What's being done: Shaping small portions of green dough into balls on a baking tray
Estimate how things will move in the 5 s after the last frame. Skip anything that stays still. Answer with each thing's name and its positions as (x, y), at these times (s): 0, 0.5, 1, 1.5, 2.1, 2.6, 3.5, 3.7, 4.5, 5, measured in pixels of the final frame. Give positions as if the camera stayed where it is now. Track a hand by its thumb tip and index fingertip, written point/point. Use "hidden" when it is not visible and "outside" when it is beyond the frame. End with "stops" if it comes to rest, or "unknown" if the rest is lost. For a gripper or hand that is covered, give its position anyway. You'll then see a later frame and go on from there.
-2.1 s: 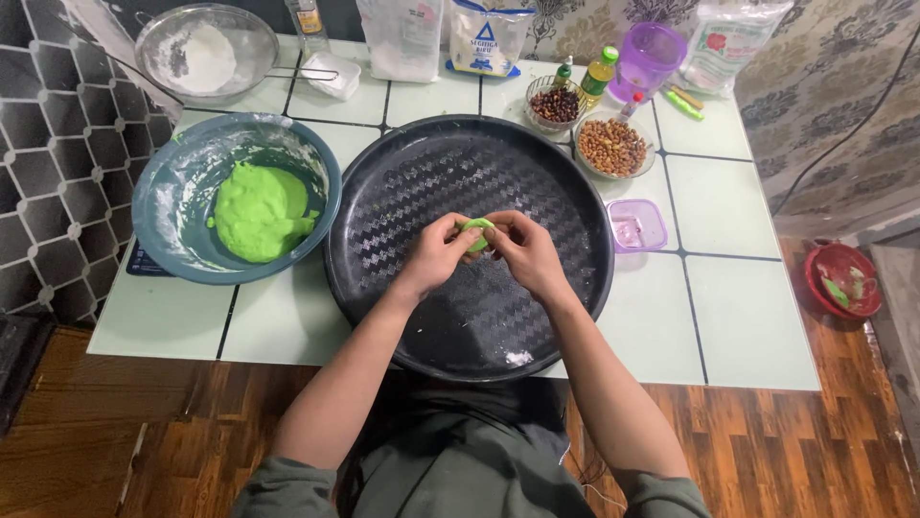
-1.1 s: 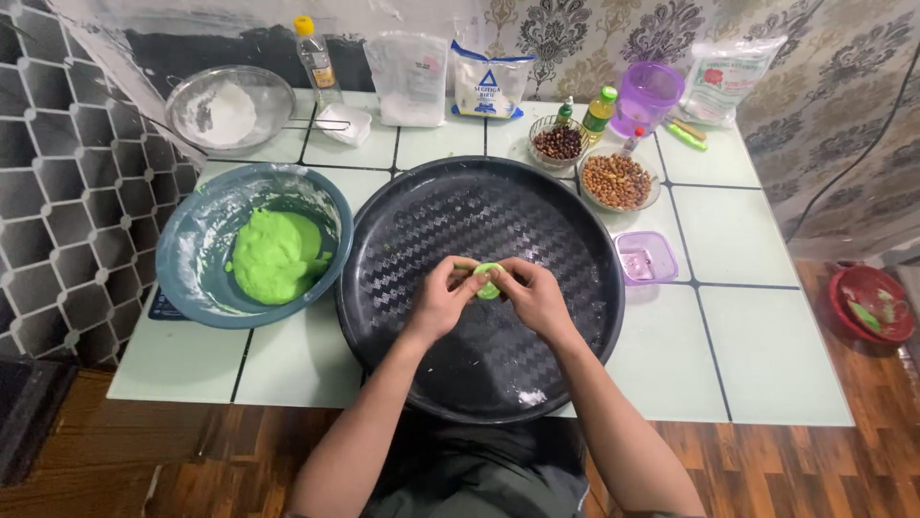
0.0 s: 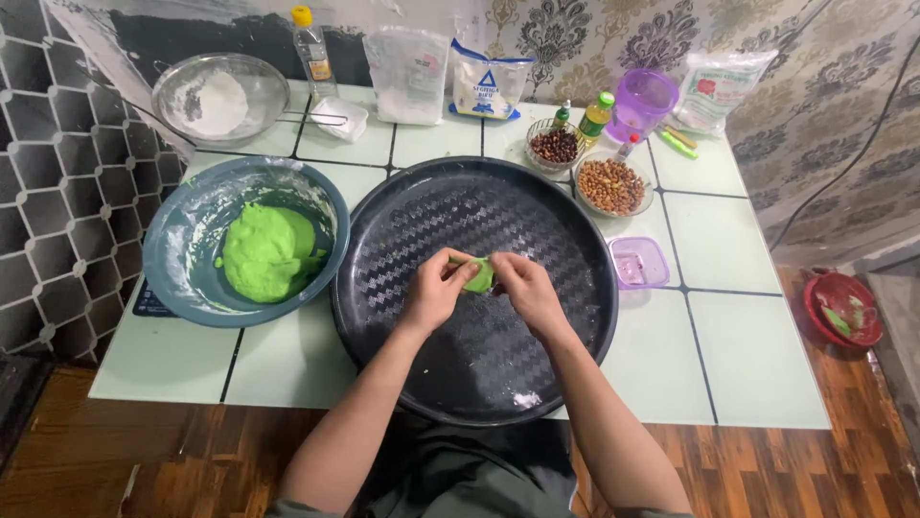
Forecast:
small piece of green dough: (479, 275) (490, 280) (482, 269) (467, 257) (435, 256) (478, 249) (459, 266) (455, 270) hidden hidden
left hand: (477, 264)/(474, 260) (486, 266)/(483, 266) (484, 261)/(481, 253) (457, 229)/(473, 230) (438, 238)/(450, 224) (480, 217)/(495, 209) (442, 203)/(479, 205) (405, 202)/(456, 185) (443, 221)/(493, 218) (424, 217)/(480, 205)
right hand: (493, 257)/(482, 261) (506, 262)/(494, 255) (491, 261)/(488, 249) (453, 298)/(454, 269) (450, 434)/(439, 408) (482, 256)/(484, 221) (452, 270)/(455, 223) (451, 290)/(450, 241) (459, 273)/(456, 229) (448, 305)/(444, 263)

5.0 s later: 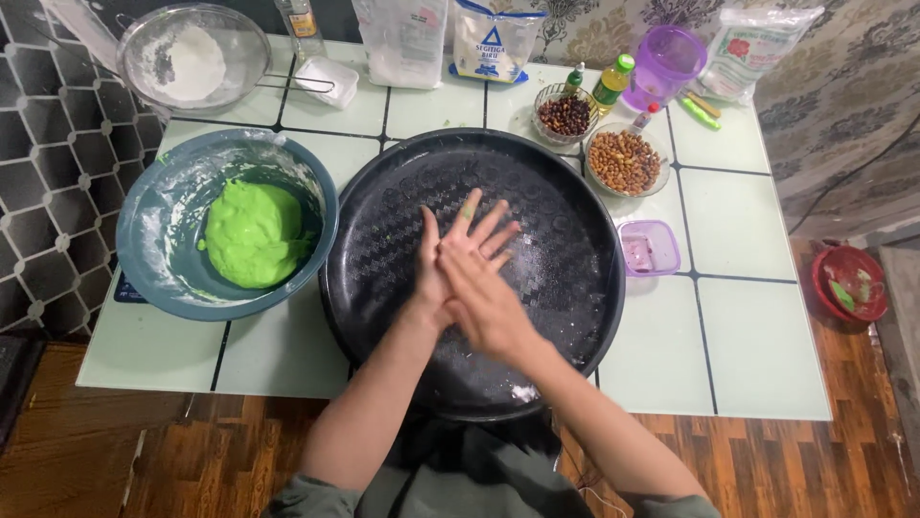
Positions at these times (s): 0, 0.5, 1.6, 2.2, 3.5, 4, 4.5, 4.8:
left hand: (418, 206)/(480, 189) (467, 223)/(513, 218) (442, 206)/(499, 194) (436, 206)/(495, 202) (421, 215)/(478, 204) (437, 221)/(477, 208) (427, 213)/(483, 199) (463, 226)/(511, 221)
right hand: (444, 304)/(439, 259) (467, 264)/(468, 214) (451, 275)/(454, 224) (470, 238)/(465, 204) (434, 293)/(428, 251) (465, 256)/(462, 218) (459, 278)/(455, 234) (481, 261)/(479, 216)

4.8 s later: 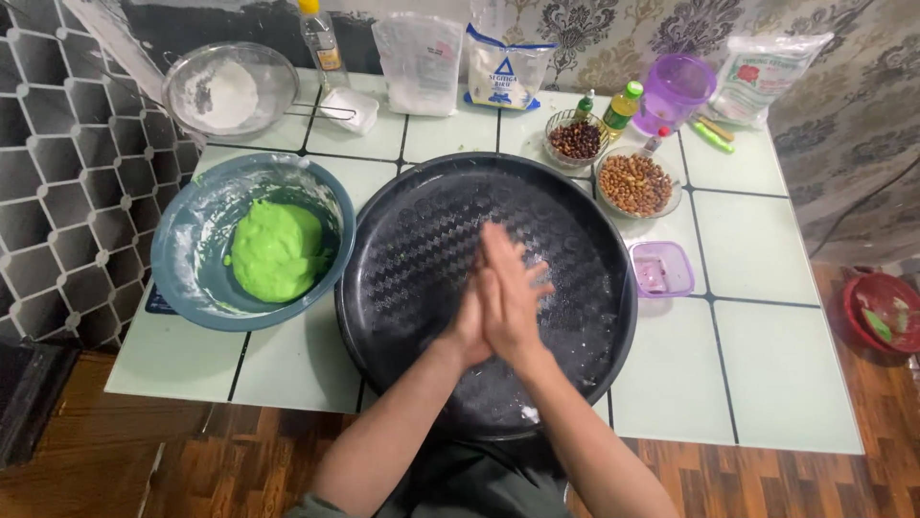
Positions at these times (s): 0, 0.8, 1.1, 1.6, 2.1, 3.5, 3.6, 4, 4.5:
left hand: (470, 242)/(519, 238) (458, 244)/(513, 235) (471, 245)/(516, 249) (427, 231)/(488, 216) (471, 255)/(518, 244) (502, 284)/(510, 266) (499, 288)/(497, 271) (489, 281)/(495, 277) (499, 292)/(499, 282)
right hand: (487, 276)/(485, 232) (454, 308)/(447, 263) (463, 298)/(462, 251) (451, 313)/(446, 267) (475, 274)/(475, 230) (501, 296)/(511, 251) (495, 298)/(501, 256) (506, 282)/(504, 274) (649, 276)/(641, 257)

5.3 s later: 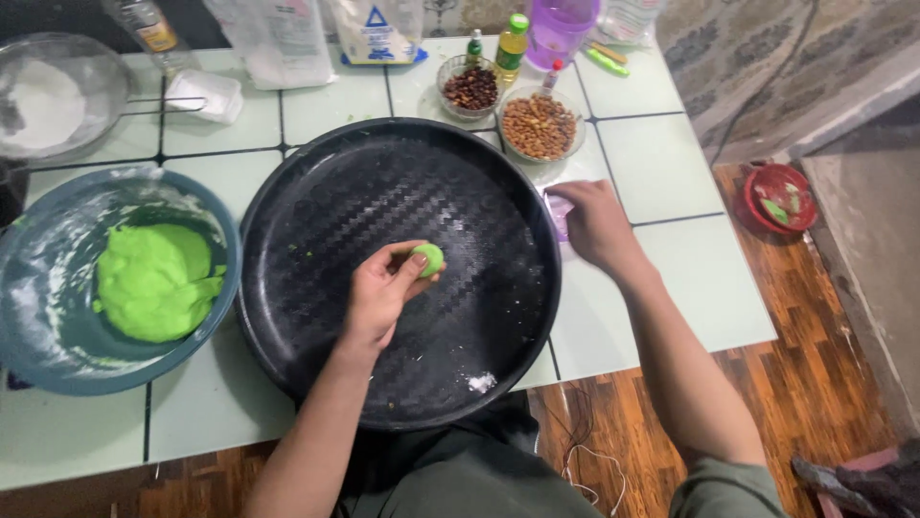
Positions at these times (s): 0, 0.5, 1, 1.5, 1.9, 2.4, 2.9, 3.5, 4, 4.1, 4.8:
small piece of green dough: (427, 259) (418, 253) (415, 266) (415, 276) (416, 282) (398, 288) (402, 288) (410, 282) (409, 280) (406, 287) (408, 288)
left hand: (424, 257)/(426, 243) (384, 250)/(404, 240) (402, 257)/(403, 252) (396, 265)/(400, 259) (421, 287)/(410, 260) (383, 265)/(385, 267) (390, 271)/(401, 257) (408, 286)/(398, 263) (384, 272)/(392, 255) (414, 285)/(403, 264) (404, 279)/(401, 277)
right hand: (577, 216)/(544, 195) (465, 270)/(433, 246) (406, 278)/(409, 256) (412, 283)/(412, 262) (418, 267)/(414, 265) (417, 287)/(407, 275) (394, 318)/(387, 305) (419, 266)/(402, 253) (419, 284)/(415, 257) (412, 290)/(407, 265) (411, 290)/(397, 256)

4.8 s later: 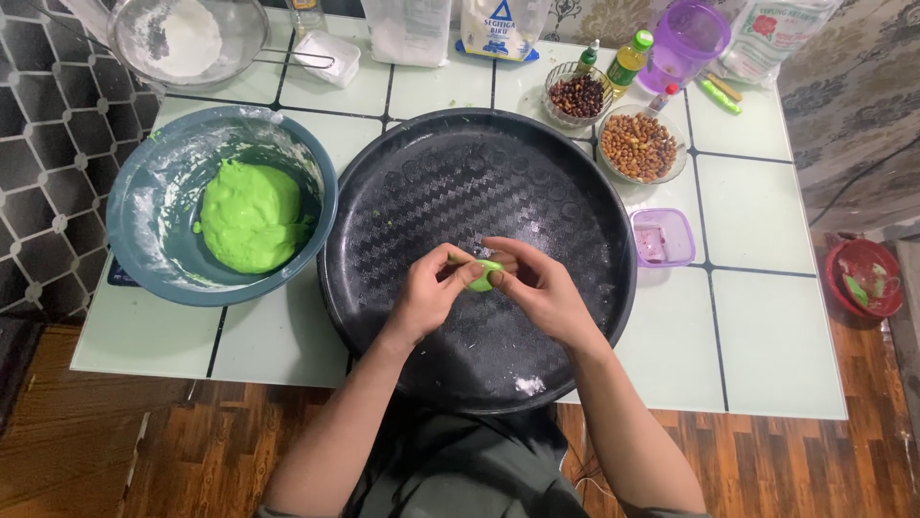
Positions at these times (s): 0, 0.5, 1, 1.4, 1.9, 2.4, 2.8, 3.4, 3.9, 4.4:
small piece of green dough: (484, 275) (487, 270) (481, 273) (487, 270) (452, 260) (456, 264) (520, 250) (501, 245) (504, 279) (501, 286)
left hand: (482, 265)/(477, 263) (490, 287)/(484, 257) (462, 255)/(478, 264) (479, 278)/(483, 269) (437, 231)/(475, 224) (411, 229)/(469, 215) (422, 233)/(480, 224) (447, 238)/(504, 243) (514, 284)/(504, 262) (480, 265)/(495, 277)
right hand: (489, 277)/(483, 241) (493, 264)/(490, 246) (503, 266)/(493, 248) (506, 256)/(501, 241) (467, 305)/(451, 279) (449, 308)/(448, 270) (548, 243)/(544, 232) (502, 286)/(489, 257) (511, 278)/(509, 253) (516, 269)/(507, 279)

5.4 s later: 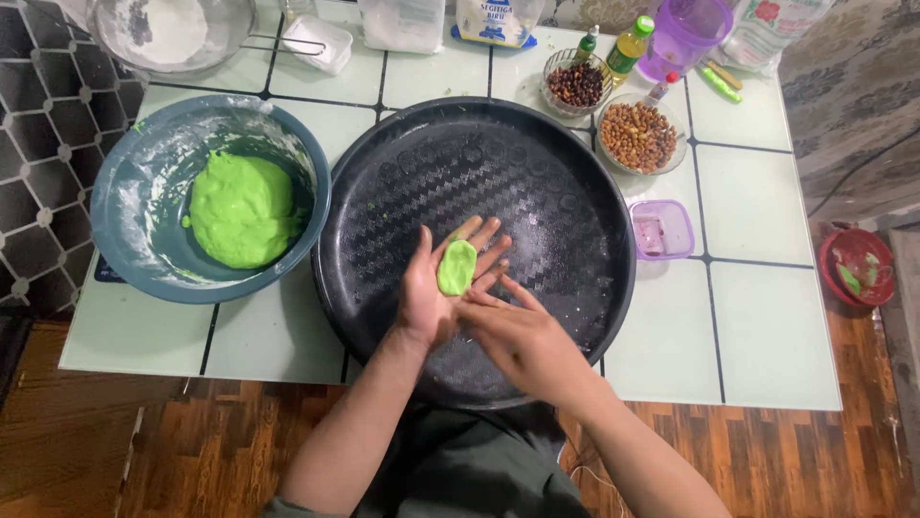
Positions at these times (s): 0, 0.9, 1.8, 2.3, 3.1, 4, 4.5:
small piece of green dough: (457, 268) (493, 263) (486, 264) (490, 269) (498, 254) (493, 274) (485, 273)
left hand: (422, 224)/(481, 216) (480, 267)/(490, 256) (487, 275)/(482, 254) (471, 268)/(477, 261) (492, 313)/(496, 261) (479, 266)/(485, 260) (479, 263)/(485, 269)
right hand: (474, 331)/(451, 305) (510, 255)/(506, 236) (488, 271)/(481, 250) (519, 269)/(513, 250) (493, 273)/(501, 235) (501, 270)/(496, 250) (485, 283)/(485, 257)

